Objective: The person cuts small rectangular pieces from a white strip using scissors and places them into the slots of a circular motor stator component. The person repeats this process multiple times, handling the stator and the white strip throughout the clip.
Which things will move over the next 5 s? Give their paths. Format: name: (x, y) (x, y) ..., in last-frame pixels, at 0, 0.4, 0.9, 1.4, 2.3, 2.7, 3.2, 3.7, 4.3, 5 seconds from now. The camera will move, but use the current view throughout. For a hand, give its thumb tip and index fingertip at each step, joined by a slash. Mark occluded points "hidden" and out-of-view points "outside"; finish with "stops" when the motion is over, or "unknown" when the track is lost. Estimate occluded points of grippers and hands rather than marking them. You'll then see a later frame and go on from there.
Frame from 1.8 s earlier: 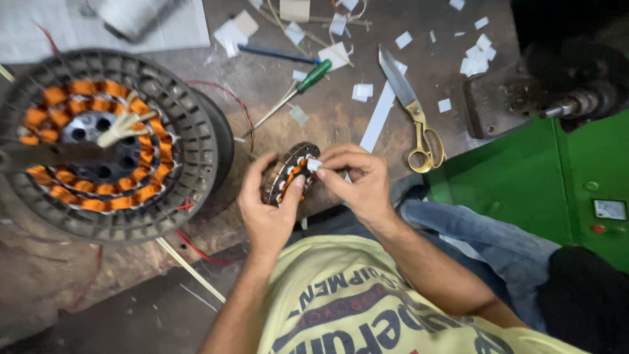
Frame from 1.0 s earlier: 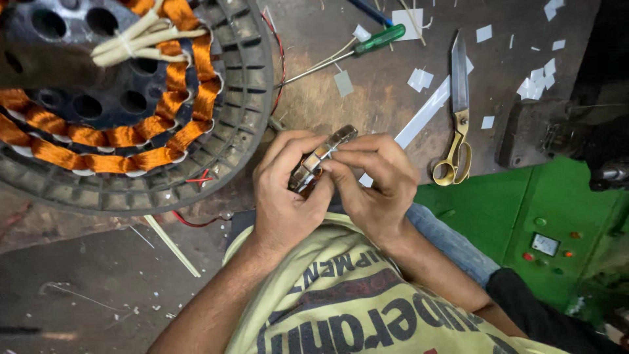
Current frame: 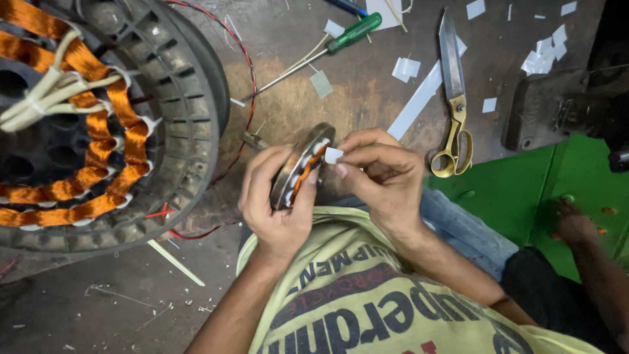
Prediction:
small round stator with copper windings: (303, 166) (301, 165) (299, 164) (297, 166) (350, 189) (423, 210) stops
brass-handled scissors: (456, 100) (456, 100) (456, 100) (456, 100) (456, 100) (485, 84) (480, 126) (486, 197) (503, 217) (520, 219)
small white rectangular piece: (333, 155) (312, 153) (308, 152) (306, 152) (398, 192) (440, 211) (577, 201) outside outside outside
left hand: (313, 167)/(290, 142) (308, 174)/(294, 142) (307, 175)/(295, 139) (307, 179)/(289, 143) (352, 189)/(352, 150) (439, 215)/(431, 197) (564, 218)/(570, 184) outside outside outside
right hand: (339, 168)/(340, 158) (319, 166)/(318, 159) (316, 161)/(336, 121) (318, 156)/(339, 118) (375, 187)/(394, 164) (527, 181)/(539, 156) (539, 186)/(526, 193) (561, 297)/(580, 262) (566, 300)/(573, 271) (553, 290)/(562, 266)

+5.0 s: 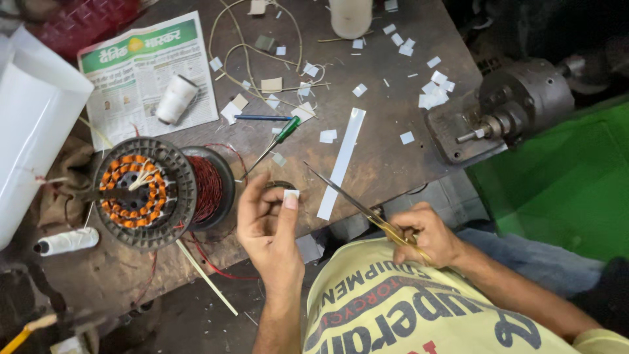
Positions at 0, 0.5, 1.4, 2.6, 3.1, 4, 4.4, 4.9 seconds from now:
small round stator with copper windings: (278, 189) (278, 189) (278, 189) (278, 189) (278, 189) (208, 204) (229, 204) (242, 209)
brass-handled scissors: (374, 216) (356, 227) (355, 231) (372, 161) (363, 139) stops
small white rectangular piece: (291, 196) (300, 210) (301, 211) hidden hidden hidden hidden hidden
left hand: (293, 200)/(279, 184) (301, 220)/(297, 214) (299, 215)/(294, 208) (291, 226)/(291, 218) (253, 250)/(250, 236) (232, 203)/(222, 195) (227, 200)/(223, 193) (245, 208)/(225, 186)
right hand: (388, 262)/(402, 243) (378, 277)/(390, 243) (380, 278)/(386, 241) (372, 193)/(385, 184) (273, 248)/(271, 236) (244, 195)/(243, 188) (253, 192)/(254, 187) (259, 199)/(262, 191)

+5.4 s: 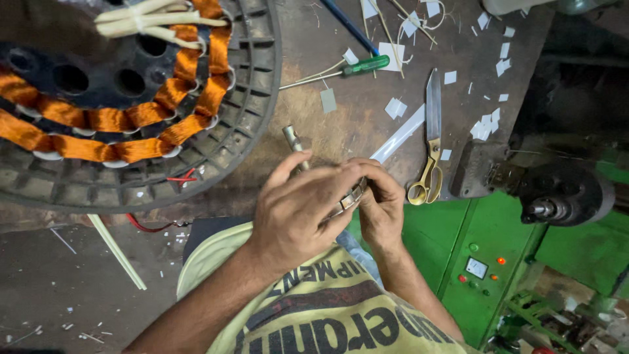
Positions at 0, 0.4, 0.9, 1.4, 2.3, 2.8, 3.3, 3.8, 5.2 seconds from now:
small round stator with copper windings: (348, 198) (359, 195) (344, 174) (329, 162) (332, 187) stops
brass-handled scissors: (433, 145) (433, 145) (433, 145) (433, 145) (449, 152) (440, 187) (435, 289) (434, 298) (380, 231)
small white rectangular piece: hidden hidden hidden hidden (445, 246) (496, 299) outside outside (341, 243)
left hand: (356, 206)/(358, 165) (357, 206)/(361, 167) (351, 193)/(358, 151) (341, 183)/(345, 126) (444, 249)/(449, 229) (495, 310)/(494, 287) outside outside (344, 245)/(338, 229)
right hand: (359, 191)/(351, 172) (361, 188)/(351, 172) (362, 167)/(356, 152) (358, 176)/(362, 170) (453, 213)/(468, 201) (473, 246)/(459, 249) outside/(506, 347) outside/(508, 353) (409, 274)/(419, 283)

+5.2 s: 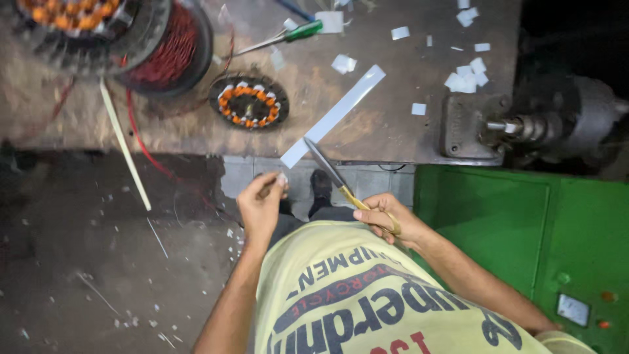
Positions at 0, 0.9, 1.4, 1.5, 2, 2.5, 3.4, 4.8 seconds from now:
brass-handled scissors: (347, 193) (352, 188) (398, 83) (415, 73) (407, 72) (418, 79) (420, 88) (351, 207)
long white strip: (333, 116) (322, 123) (353, 124) (359, 118) (326, 93) (330, 116) (331, 123) (314, 88)
small white rectangular piece: (282, 179) (277, 162) (363, 209) (361, 208) (353, 202) (361, 208) (350, 207) (326, 151)
left hand: (284, 180)/(278, 167) (276, 165)/(271, 156) (353, 225)/(359, 215) (334, 214)/(340, 207) (336, 207)/(340, 192) (350, 216)/(345, 199) (339, 213)/(336, 199) (313, 160)/(308, 155)
right hand: (354, 213)/(370, 226) (365, 215)/(364, 223) (360, 143)/(370, 138) (368, 141)/(379, 131) (357, 153)/(367, 139) (359, 161)/(373, 148) (387, 171)/(381, 149) (391, 261)/(354, 232)

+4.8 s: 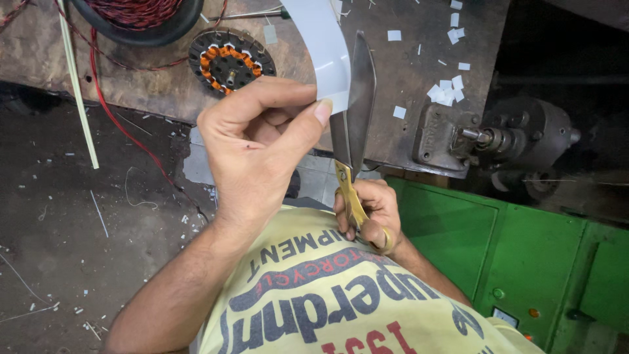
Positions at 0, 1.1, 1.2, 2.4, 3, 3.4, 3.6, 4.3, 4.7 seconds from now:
brass-handled scissors: (345, 175) (347, 167) (343, 166) (342, 174) (355, 163) (361, 164) (352, 175) (354, 176) (359, 175)
long white strip: (325, 49) (327, 42) (317, 32) outside outside outside outside outside (363, 6)
small white rectangular piece: (335, 102) (275, 137) hidden hidden hidden hidden hidden hidden hidden
left hand: (320, 110)/(315, 103) (273, 129)/(273, 107) (272, 125)/(278, 94) (339, 75)/(325, 62) (350, 107)/(338, 96) (362, 137)/(342, 81) (339, 123)/(329, 115) (356, 94)/(348, 41) (362, 119)/(354, 75)
right hand: (377, 234)/(339, 210) (341, 211)/(346, 210) (341, 211)/(346, 210) (329, 222)/(337, 215) (340, 216)/(342, 200) (336, 205)/(344, 204) (335, 218)/(344, 214) (335, 216)/(345, 210) (339, 221)/(352, 206)

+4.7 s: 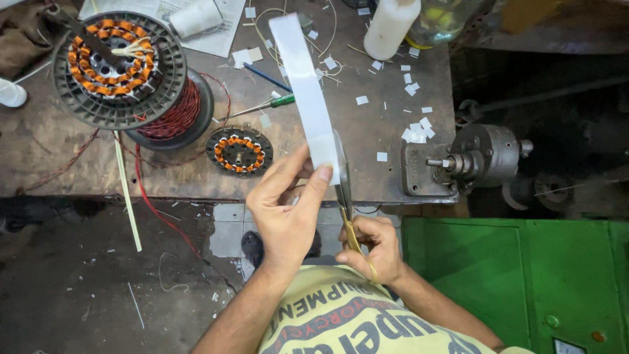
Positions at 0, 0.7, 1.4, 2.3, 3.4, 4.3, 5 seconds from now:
long white strip: (306, 98) (317, 107) (304, 116) (305, 140) (312, 158) (315, 177) (323, 178)
left hand: (325, 169)/(312, 141) (331, 187)/(319, 161) (318, 151)/(303, 124) (322, 172)/(308, 149) (313, 156)/(295, 127) (307, 162)/(293, 134) (317, 163)/(300, 138)

